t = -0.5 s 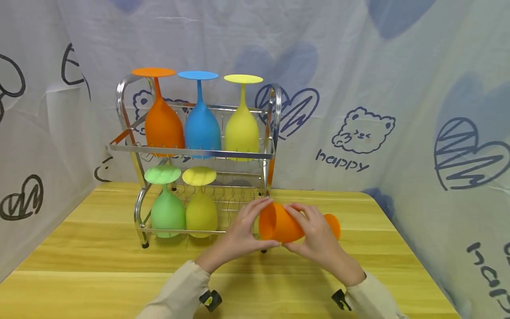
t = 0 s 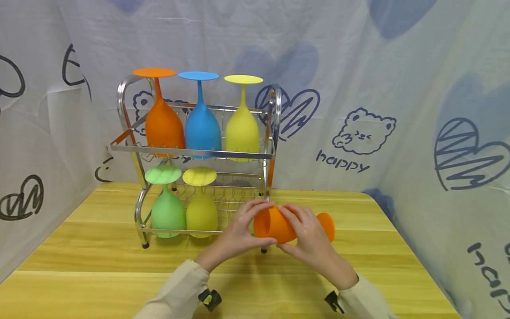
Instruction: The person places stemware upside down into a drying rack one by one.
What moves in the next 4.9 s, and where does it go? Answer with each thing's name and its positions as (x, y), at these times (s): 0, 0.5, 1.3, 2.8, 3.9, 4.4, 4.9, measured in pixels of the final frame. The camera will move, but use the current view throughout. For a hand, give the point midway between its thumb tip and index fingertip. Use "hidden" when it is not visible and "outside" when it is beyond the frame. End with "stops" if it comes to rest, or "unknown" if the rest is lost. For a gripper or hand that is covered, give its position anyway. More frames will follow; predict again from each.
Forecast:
orange plastic wine glass: (284, 225) (273, 214) (270, 209) (260, 214) (242, 208) (236, 209) (236, 205)
left hand: (272, 220) (251, 208) (243, 203) (136, 186) (143, 196) stops
right hand: (275, 224) (275, 227) (277, 206) (263, 214) (242, 204) (235, 204) (235, 202)

